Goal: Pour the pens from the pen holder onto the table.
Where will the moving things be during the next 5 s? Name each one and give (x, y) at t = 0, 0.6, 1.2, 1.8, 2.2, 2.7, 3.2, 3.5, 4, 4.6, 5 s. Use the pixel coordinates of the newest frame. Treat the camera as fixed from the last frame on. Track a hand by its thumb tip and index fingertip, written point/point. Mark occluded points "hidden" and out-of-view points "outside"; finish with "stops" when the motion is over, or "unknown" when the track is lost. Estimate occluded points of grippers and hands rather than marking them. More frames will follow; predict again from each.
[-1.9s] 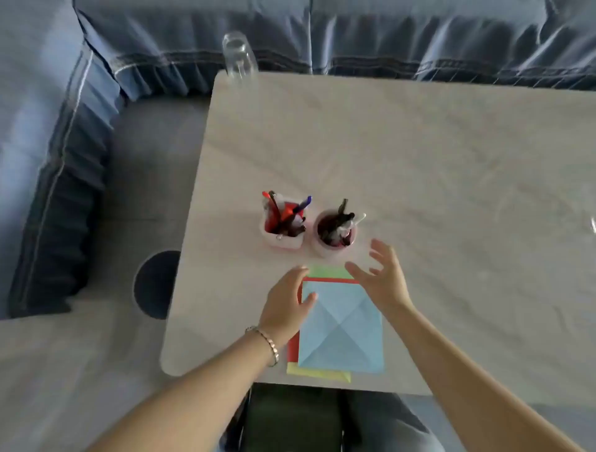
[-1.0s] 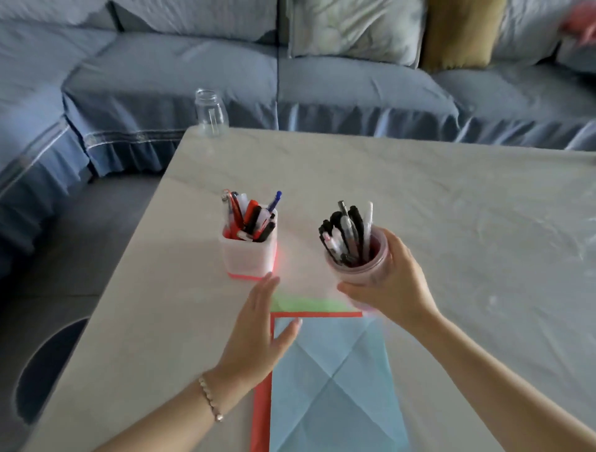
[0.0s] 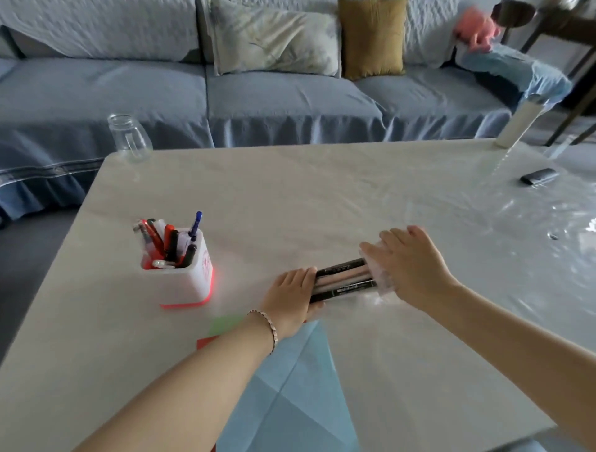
round pink pen holder: (382, 272) (359, 231) (253, 255) stops
square white and red pen holder: (181, 271) (181, 271) (185, 271) (176, 276) (235, 309) (387, 275) (405, 274) (450, 278) (443, 271) (383, 284) (250, 310)
bunch of mostly black and white pens: (341, 281) (350, 299) stops
bunch of red, black and blue pens: (170, 242) (170, 242) (174, 241) (171, 243) (222, 269) (350, 273) (337, 277) stops
black pen with silver-gray barrel: hidden hidden hidden hidden hidden hidden (308, 335) (308, 335) (318, 336) (330, 327) (321, 325)
white pen: hidden hidden (302, 363) (276, 336) (325, 350) stops
left hand: (325, 293)/(316, 258) (283, 304)/(278, 258) (203, 283)/(144, 246) (203, 280)/(155, 254) (269, 328)/(217, 277) (315, 319)/(303, 294) (334, 331)/(322, 277) (347, 317)/(335, 278) (308, 326)/(310, 294) (315, 292)/(301, 270) (285, 367)/(228, 273)
right hand: (390, 284)/(358, 248) (331, 261)/(371, 196) (232, 274)/(266, 232) (304, 345)/(301, 321) (298, 358)/(308, 271) (382, 302)/(372, 236) (413, 292)/(382, 237) (457, 307)/(431, 241) (454, 310)/(433, 238) (375, 338)/(381, 238) (238, 368)/(268, 266)

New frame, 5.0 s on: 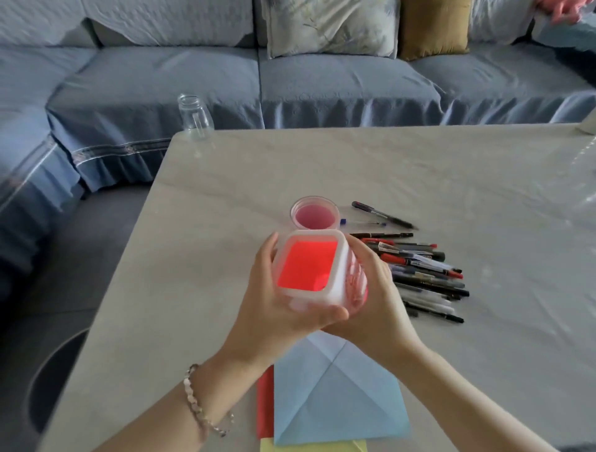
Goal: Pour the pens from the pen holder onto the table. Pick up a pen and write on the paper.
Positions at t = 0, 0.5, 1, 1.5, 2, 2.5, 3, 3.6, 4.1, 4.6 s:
square white and red pen holder: (319, 272) (235, 248) stops
black pen with silver-gray barrel: (378, 298) (366, 295) (365, 296) (346, 291) (355, 321) (384, 321) (374, 319) (315, 300) (305, 302) (301, 303)
slim black pen cap: hidden (345, 287) (341, 287) (321, 307) (317, 344) (227, 313) (218, 314) stops
left hand: (359, 323)/(300, 236) (269, 266)/(231, 220) (288, 289)/(277, 245) (330, 307)/(328, 308) (340, 330)/(341, 347) (220, 318)/(226, 313) (295, 370)/(291, 334) (297, 377)/(291, 342) stops
right hand: (307, 323)/(335, 235) (369, 298)/(366, 286) (370, 301)/(371, 294) (350, 301)/(369, 304) (325, 314)/(345, 331) (363, 303)/(363, 318) (357, 298)/(336, 305) (297, 285)/(300, 312) (287, 291)/(296, 315) (287, 293)/(293, 316)

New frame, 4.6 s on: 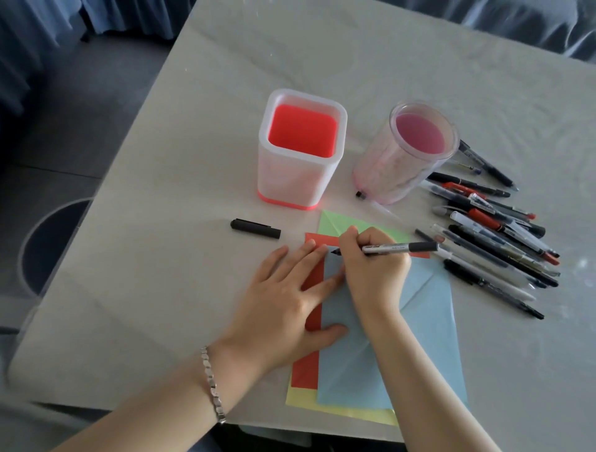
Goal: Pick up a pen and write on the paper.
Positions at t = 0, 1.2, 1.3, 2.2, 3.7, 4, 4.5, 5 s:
black pen with silver-gray barrel: (385, 249) (387, 250) (388, 250) (431, 261) (447, 312) (511, 324) (269, 226) (260, 220)
slim black pen cap: (255, 228) (255, 228) (255, 228) (255, 228) (383, 317) (315, 275) (244, 232) (219, 222)
white pen: (485, 275) (485, 275) (485, 275) (485, 275) (485, 275) (485, 275) (464, 263) (460, 260)
left hand: (341, 326)/(337, 280) (341, 326)/(337, 282) (341, 326)/(337, 282) (345, 308)/(337, 276) (428, 321)/(440, 330) (514, 344)/(480, 362) (254, 246)/(260, 236) (304, 240)/(308, 226)
right hand: (352, 228)/(355, 259) (349, 234)/(363, 264) (349, 234)/(362, 264) (391, 232)/(388, 258) (465, 280)/(447, 322) (517, 296)/(486, 344) (482, 278)/(472, 259) (472, 272)/(466, 258)

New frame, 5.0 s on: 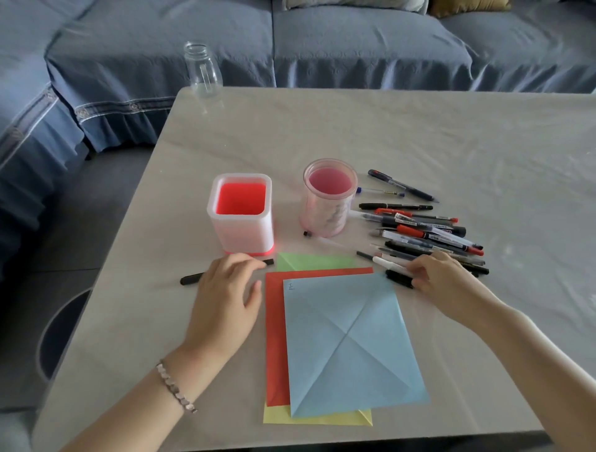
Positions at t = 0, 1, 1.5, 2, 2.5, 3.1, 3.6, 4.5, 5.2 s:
white pen: (400, 268) (386, 292) (394, 289) (382, 278) (355, 262) (345, 272) (348, 272) (357, 276) (380, 290)
translucent white pen cap: hidden hidden (278, 287) (261, 282) (245, 277) stops
left hand: (255, 278)/(260, 267) (347, 304)/(353, 309) (280, 284)/(289, 264) (277, 311)/(286, 282) (306, 341)/(313, 318) (304, 340)/(313, 317) (303, 340)/(312, 319) (304, 341)/(314, 320) (304, 341)/(317, 321)
right hand: (411, 276)/(406, 266) (329, 280)/(348, 310) (357, 270)/(370, 294) (351, 261)/(337, 262) (312, 246)/(325, 279) (309, 260)/(318, 286) (312, 264)/(322, 286) (317, 261)/(311, 282) (338, 277)/(332, 297)

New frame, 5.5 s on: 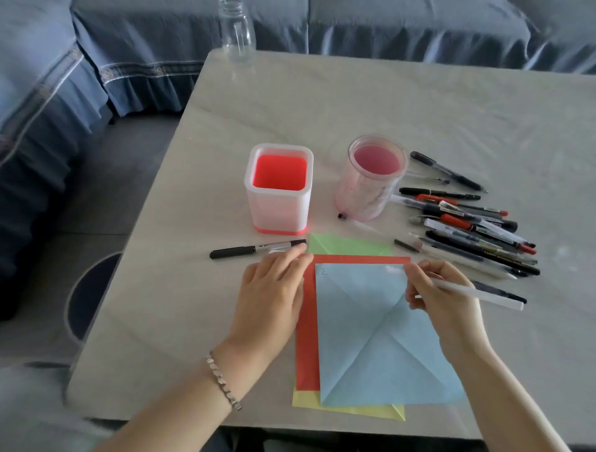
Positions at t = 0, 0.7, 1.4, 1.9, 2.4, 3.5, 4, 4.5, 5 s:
white pen: (461, 290) (434, 296) (413, 282) (382, 289) (270, 233) hidden hidden hidden hidden
translucent white pen cap: (277, 250) (285, 274) (299, 284) (303, 297) (174, 232) hidden hidden hidden hidden
black marker pen: (489, 289) (489, 289) (489, 289) (489, 289) (489, 289) (489, 289) (459, 277) (412, 259) (436, 281)
black marker cap: (440, 273) (440, 273) (440, 273) (440, 273) (440, 273) hidden (441, 267) (382, 284) (390, 305)
left hand: (300, 276)/(309, 254) (280, 274)/(274, 267) (303, 284)/(303, 282) (322, 298)/(322, 291) (187, 222)/(191, 226) (306, 299)/(304, 280) (337, 335)/(330, 297) (393, 287)/(399, 294) (414, 294)/(421, 326)
right hand: (406, 264)/(409, 271) (406, 275)/(391, 280) (397, 251)/(378, 279) (368, 259)/(358, 286) (234, 208)/(238, 240) (405, 266)/(400, 262) (452, 272)/(440, 255) (432, 268)/(436, 268) (399, 265)/(423, 299)

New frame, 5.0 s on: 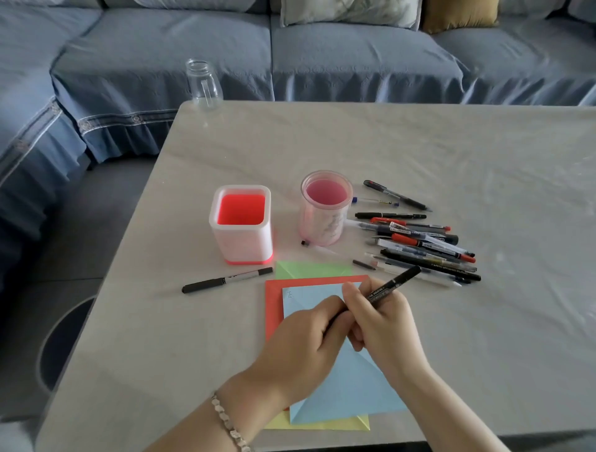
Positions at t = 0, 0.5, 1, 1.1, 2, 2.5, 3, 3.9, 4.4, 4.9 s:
black marker pen: (380, 294) (399, 278) (355, 281) (346, 274) (316, 279) (319, 280) (320, 280) (324, 279) (335, 274) (382, 301)
black marker cap: (335, 319) (263, 297) (246, 299) (246, 299) (246, 299) (246, 299) (246, 299) (246, 299) (246, 299) (251, 305)
left hand: (355, 306)/(361, 334) (265, 294)/(266, 303) (300, 338)/(307, 310) (300, 340)/(305, 311) (300, 340)/(305, 312) (301, 340)/(305, 314) (301, 339)/(304, 313) (300, 341)/(304, 313) (294, 335)/(301, 306) (253, 304)/(258, 298)
right hand: (345, 283)/(364, 311) (380, 257)/(375, 269) (334, 265)/(330, 275) (318, 259)/(329, 280) (311, 271)/(320, 291) (316, 271)/(323, 290) (314, 275)/(323, 291) (317, 278)/(327, 293) (321, 261)/(326, 281) (369, 276)/(356, 292)

